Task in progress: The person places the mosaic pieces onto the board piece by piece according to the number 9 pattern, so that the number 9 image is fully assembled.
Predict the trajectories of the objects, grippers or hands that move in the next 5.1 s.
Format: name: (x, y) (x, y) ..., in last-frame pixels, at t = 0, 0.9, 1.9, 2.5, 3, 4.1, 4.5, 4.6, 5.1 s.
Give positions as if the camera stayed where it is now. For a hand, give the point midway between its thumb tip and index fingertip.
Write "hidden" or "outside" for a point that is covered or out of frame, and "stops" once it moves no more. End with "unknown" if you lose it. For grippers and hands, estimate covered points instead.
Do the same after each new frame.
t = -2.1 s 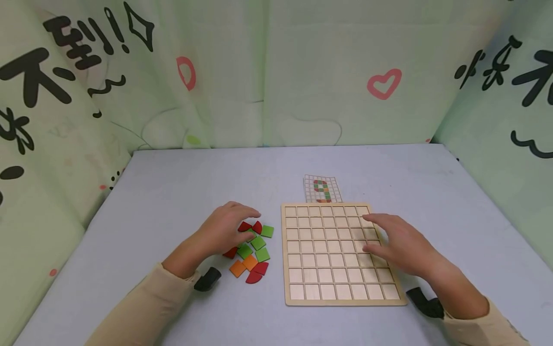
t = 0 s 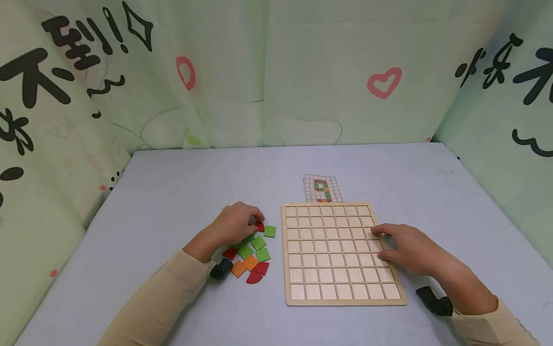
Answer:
red quarter-circle tile: (260, 227) (258, 224) (258, 224) (258, 223) (258, 223) (265, 217) (283, 214) (288, 214) (302, 215)
left hand: (268, 225) (270, 223) (270, 224) (270, 223) (270, 223) (276, 216) (293, 213) (298, 213) (313, 213)

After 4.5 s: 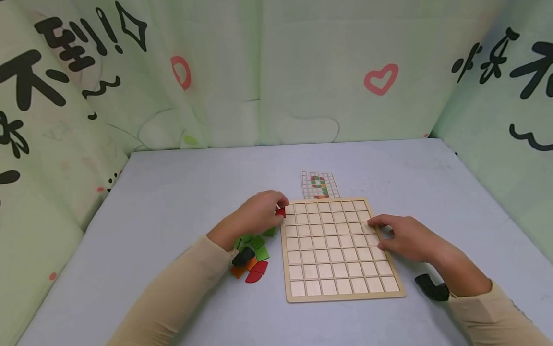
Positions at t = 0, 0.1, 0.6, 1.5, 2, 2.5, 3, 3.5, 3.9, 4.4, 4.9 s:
red quarter-circle tile: (281, 212) (286, 212) (300, 213) (313, 215) (315, 217) stops
left hand: (291, 212) (296, 212) (311, 212) (321, 213) (323, 214) (323, 215) (324, 215) (326, 215) (326, 215) (325, 215) (321, 214)

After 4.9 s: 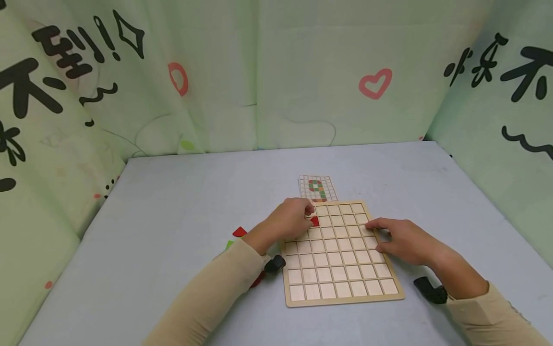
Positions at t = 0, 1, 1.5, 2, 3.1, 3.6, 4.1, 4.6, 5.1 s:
green square tile: hidden (267, 236) (267, 236) (267, 236) (268, 235) (268, 235) (266, 232) (276, 226) (294, 223)
left hand: (319, 217) (288, 217) (267, 218) (261, 224) (272, 231) (274, 232) (273, 231) (281, 226) (298, 222)

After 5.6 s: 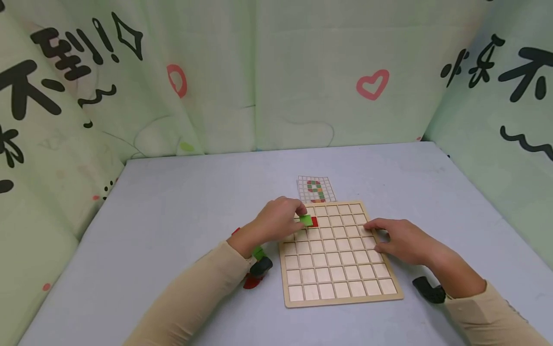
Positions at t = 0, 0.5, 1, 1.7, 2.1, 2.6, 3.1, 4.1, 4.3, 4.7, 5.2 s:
green square tile: (306, 221) (317, 222) (323, 222) stops
left hand: (311, 220) (322, 220) (327, 220) (330, 219) (330, 219) (330, 219) (330, 219) (331, 219) (331, 218) (324, 213) (315, 211)

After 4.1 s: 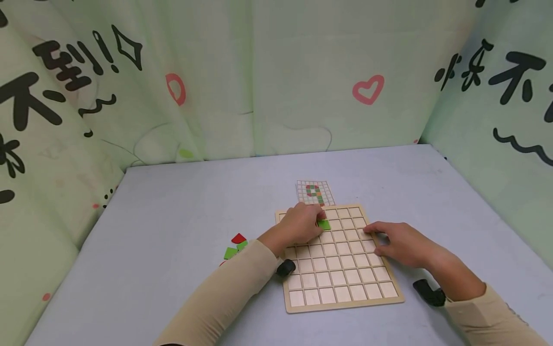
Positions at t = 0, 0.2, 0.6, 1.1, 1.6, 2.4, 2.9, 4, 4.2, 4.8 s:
left hand: (330, 222) (329, 221) (323, 216) (313, 214) (295, 214) (268, 219) (252, 227) (248, 233) stops

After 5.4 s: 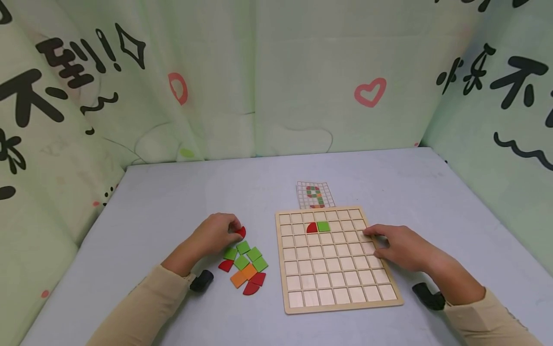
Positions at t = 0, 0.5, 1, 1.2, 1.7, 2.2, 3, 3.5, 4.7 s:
red quarter-circle tile: (241, 233) (242, 232) (243, 232) (244, 231) (250, 227) (264, 223) (288, 221) (304, 222) (331, 221)
left hand: (249, 234) (250, 231) (251, 230) (251, 229) (257, 226) (270, 223) (294, 220) (309, 220) (336, 219)

